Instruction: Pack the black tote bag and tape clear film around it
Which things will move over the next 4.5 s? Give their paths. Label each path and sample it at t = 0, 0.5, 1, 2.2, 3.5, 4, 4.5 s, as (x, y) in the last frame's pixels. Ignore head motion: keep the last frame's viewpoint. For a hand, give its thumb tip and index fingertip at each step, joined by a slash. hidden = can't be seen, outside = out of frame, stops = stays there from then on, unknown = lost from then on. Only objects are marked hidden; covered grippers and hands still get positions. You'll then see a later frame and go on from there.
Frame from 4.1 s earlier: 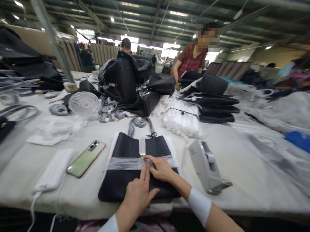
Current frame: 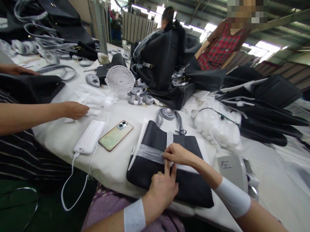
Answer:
left hand: (175, 183)/(174, 162) (174, 184)/(171, 161) (174, 185)/(172, 162) (167, 176)/(169, 168) unknown
right hand: (166, 156)/(168, 162) (165, 154)/(166, 160) (167, 157)/(166, 157) (165, 160)/(168, 153) (166, 159)/(171, 159) unknown

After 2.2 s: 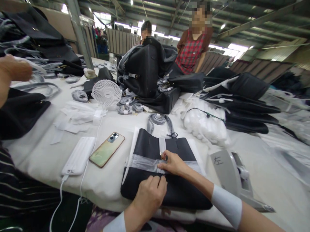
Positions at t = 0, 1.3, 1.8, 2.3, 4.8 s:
black tote bag with clear film band: (164, 168) (164, 168) (164, 168) (164, 168) (173, 182)
right hand: (159, 165)/(161, 158) (161, 164)/(166, 163) unknown

